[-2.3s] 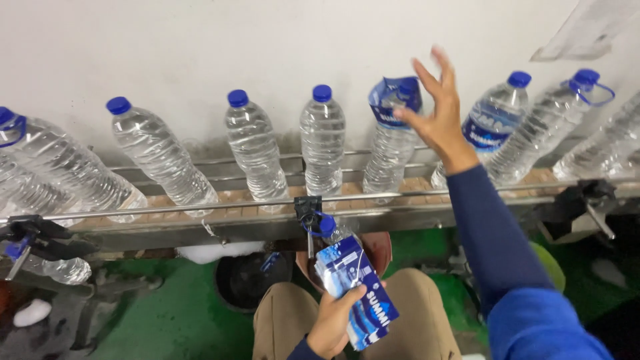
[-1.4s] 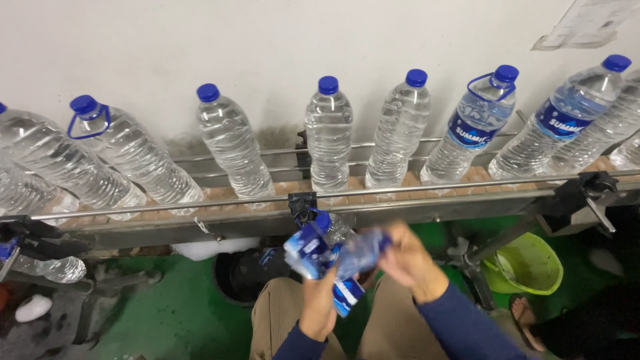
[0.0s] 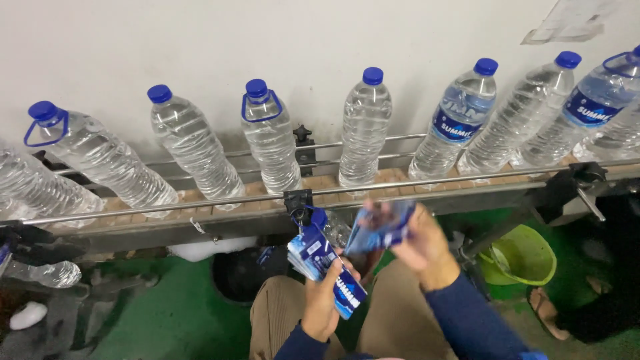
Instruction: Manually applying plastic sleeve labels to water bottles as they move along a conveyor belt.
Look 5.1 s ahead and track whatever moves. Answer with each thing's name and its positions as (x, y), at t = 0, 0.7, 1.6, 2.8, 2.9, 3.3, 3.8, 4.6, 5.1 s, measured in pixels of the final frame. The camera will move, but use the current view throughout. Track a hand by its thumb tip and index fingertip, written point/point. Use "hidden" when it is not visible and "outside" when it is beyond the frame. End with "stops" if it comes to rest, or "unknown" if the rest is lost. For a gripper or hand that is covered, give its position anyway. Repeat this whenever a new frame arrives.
stack of blue sleeve labels: (326, 270) (350, 287) (320, 276) (339, 283) (329, 279) (319, 280) (334, 296) (299, 280) (331, 295)
blue sleeve label: (382, 225) (441, 81) (633, 104) (633, 104) (633, 104) (633, 104) hidden hidden hidden
blue sleeve label: hidden hidden (348, 280) (470, 132) stops
blue sleeve label: hidden hidden hidden hidden hidden (338, 198) (345, 89) (441, 130) (441, 130)
blue sleeve label: hidden hidden hidden hidden hidden hidden hidden (328, 274) (273, 72)
left hand: (338, 258)/(339, 253) (358, 279)/(346, 264) (336, 273)/(312, 253) (352, 279)/(330, 258) (343, 275)/(320, 255) (323, 265)/(329, 256) (343, 283)/(343, 270) (314, 270)/(298, 262) (337, 286)/(344, 268)
right hand: (410, 219)/(386, 210) (424, 90)/(457, 43) (350, 271)/(366, 275) (403, 151)/(482, 119) (364, 242)/(391, 175) (348, 169)/(355, 175) (336, 102)/(367, 46) (335, 277)/(336, 272) (267, 85)/(278, 75)

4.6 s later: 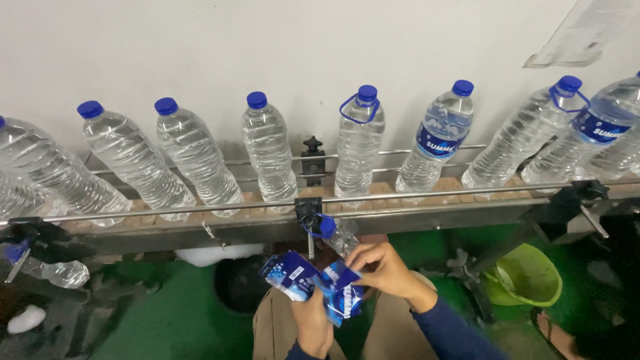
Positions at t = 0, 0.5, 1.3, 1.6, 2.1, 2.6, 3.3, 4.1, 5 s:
stack of blue sleeve labels: (308, 285) (340, 301) (334, 290) (335, 285) (348, 272) (363, 282) (350, 266) (371, 283) (330, 275)
blue sleeve label: (340, 277) (293, 87) (375, 114) (408, 134) outside stops
blue sleeve label: hidden hidden hidden hidden (390, 188) (433, 102) outside stops
blue sleeve label: hidden hidden hidden hidden hidden hidden (468, 204) (494, 112) (624, 100)
left hand: (324, 276)/(308, 268) (346, 292)/(353, 275) (348, 284)/(329, 271) (349, 277)/(331, 267) (356, 257)/(361, 247) (373, 277)/(357, 258) (366, 261)/(354, 244) (382, 276)/(356, 253) (352, 268)/(340, 266)
right hand: (345, 282)/(346, 277) (287, 98)/(297, 89) (353, 126)/(427, 84) (385, 150)/(454, 119) (389, 180)/(384, 182) (415, 113)/(474, 58) (427, 221)/(425, 228) (459, 125)/(541, 91) (373, 252)/(371, 257)

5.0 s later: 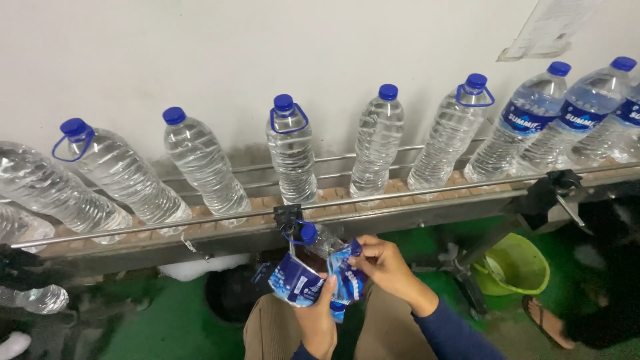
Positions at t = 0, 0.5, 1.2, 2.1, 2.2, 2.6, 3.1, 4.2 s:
stack of blue sleeve labels: (310, 285) (354, 299) (342, 289) (349, 303) (347, 302) (336, 294) (310, 289) (335, 311)
blue sleeve label: (345, 270) (457, 84) (484, 124) (564, 120) (564, 120) (564, 120) (564, 120) hidden
blue sleeve label: hidden hidden hidden (392, 99) (406, 99) (433, 130) (474, 127) (474, 127)
blue sleeve label: hidden hidden hidden hidden hidden hidden (346, 255) (429, 113)
left hand: (332, 277)/(321, 275) (356, 295)/(370, 280) (352, 283)/(330, 269) (354, 292)/(361, 281) (352, 292)/(343, 277) (348, 289)/(324, 273) (320, 275)/(326, 281) (345, 300)/(352, 292)
right hand: (352, 259)/(350, 264) (445, 77)/(456, 72) (450, 137)/(536, 115) (373, 108)/(395, 68) (389, 110)/(424, 59) (410, 144)/(482, 113) (379, 250)/(360, 243) (407, 119)/(488, 83)

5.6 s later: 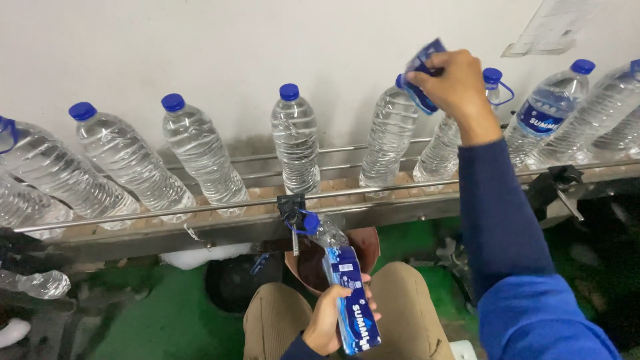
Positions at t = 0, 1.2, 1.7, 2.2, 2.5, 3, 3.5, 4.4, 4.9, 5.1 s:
stack of blue sleeve labels: (351, 298) (300, 275) (342, 293) (331, 284) (304, 274) (354, 290) (341, 281) (342, 291) (335, 286) (328, 282)
blue sleeve label: (424, 78) (586, 95) (586, 95) (586, 95) (586, 95) (586, 95) (586, 95) hidden hidden hidden
blue sleeve label: hidden (319, 247) (335, 100) (395, 128) (580, 105) stops
blue sleeve label: hidden hidden hidden hidden (342, 257) (408, 83) (439, 115) (515, 111) stops
blue sleeve label: hidden hidden hidden hidden hidden hidden hidden (375, 90) (409, 109) (427, 106)
left hand: (352, 290)/(369, 279) (320, 266)/(309, 257) (345, 284)/(341, 268) (342, 275)/(324, 261) (324, 269)/(307, 253) (356, 281)/(366, 273) (352, 276)/(335, 260) (344, 286)/(356, 270) (345, 278)/(329, 262) (347, 278)/(325, 255)
right hand: (408, 75)/(421, 74) (349, 235)/(348, 241) (325, 97)/(346, 58) (376, 150)/(450, 110) (342, 273)/(344, 266) (393, 89)/(404, 65) (414, 132)/(488, 99) (365, 88)/(374, 75) (395, 124)/(474, 83) (409, 120)/(492, 72)

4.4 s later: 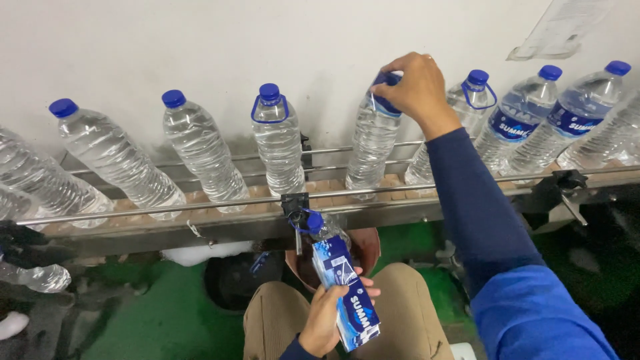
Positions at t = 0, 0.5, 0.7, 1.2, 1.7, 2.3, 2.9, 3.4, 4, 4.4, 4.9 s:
stack of blue sleeve labels: (345, 291) (338, 287) (331, 283) (329, 279) (335, 286) (341, 287) (319, 274) (360, 290) (346, 281) (305, 275) (357, 292)
blue sleeve label: (388, 92) (422, 112) (439, 109) (494, 118) (494, 118) (494, 118) (494, 118) (494, 118) hidden hidden hidden
blue sleeve label: hidden hidden hidden hidden (382, 133) (417, 99) (549, 106) stops
blue sleeve label: hidden hidden hidden hidden hidden hidden (363, 259) (447, 81) (484, 119) (549, 112) (549, 112)
blue sleeve label: hidden hidden hidden hidden hidden hidden hidden hidden hidden (387, 259) (411, 92)
left hand: (348, 286)/(360, 271) (348, 278)/(332, 262) (350, 279)/(328, 255) (344, 274)/(323, 262) (333, 273)/(350, 263) (353, 285)/(339, 269) (342, 266)/(322, 251) (363, 285)/(377, 274) (357, 276)/(336, 262) (329, 266)/(316, 257) (359, 286)/(371, 275)
right hand: (372, 89)/(382, 76) (401, 125)/(482, 87) (415, 122)/(500, 76) (401, 178)/(462, 136) (377, 125)/(373, 124) (399, 111)/(481, 67) (352, 272)/(352, 263) (433, 79)/(444, 67) (454, 131)/(536, 109) (370, 284)/(377, 282) (394, 94)/(409, 64)

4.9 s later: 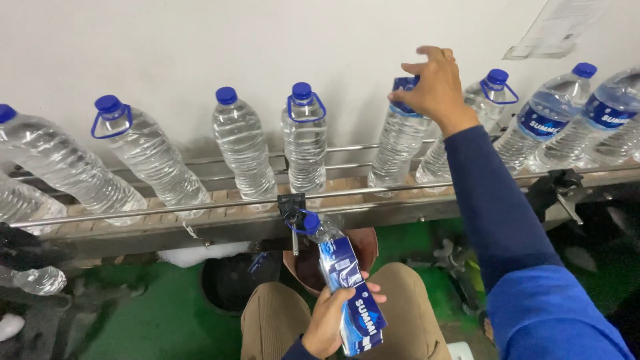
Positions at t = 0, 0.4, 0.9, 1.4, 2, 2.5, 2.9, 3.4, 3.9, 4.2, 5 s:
stack of blue sleeve labels: (352, 294) (344, 293) (347, 291) (315, 281) (302, 280) (339, 299) (332, 295) (329, 296) (307, 279) (279, 286) (320, 295)
blue sleeve label: (406, 95) (439, 112) (481, 112) (527, 124) (527, 124) (527, 124) hidden hidden hidden hidden hidden
blue sleeve label: hidden hidden hidden (340, 269) (348, 285) (310, 68) (331, 103) (381, 106) (400, 128) stops
blue sleeve label: hidden hidden hidden hidden hidden hidden hidden hidden hidden (315, 268) (348, 102)
left hand: (354, 288)/(367, 276) (357, 286)/(352, 276) (358, 284)/(353, 276) (348, 276)/(329, 256) (331, 275)/(322, 275) (341, 294)/(356, 281) (343, 290)/(338, 277) (343, 291)/(331, 278) (323, 273)/(309, 260) (300, 279)/(283, 271) (323, 284)/(318, 271)
right hand: (390, 96)/(405, 67) (420, 123)/(498, 87) (456, 120)/(538, 96) (342, 291)/(359, 285) (348, 276)/(346, 269) (309, 89)/(317, 86) (325, 118)/(371, 60) (364, 113)/(433, 71) (329, 267)/(325, 213) (301, 276)/(294, 260) (332, 100)/(358, 60)

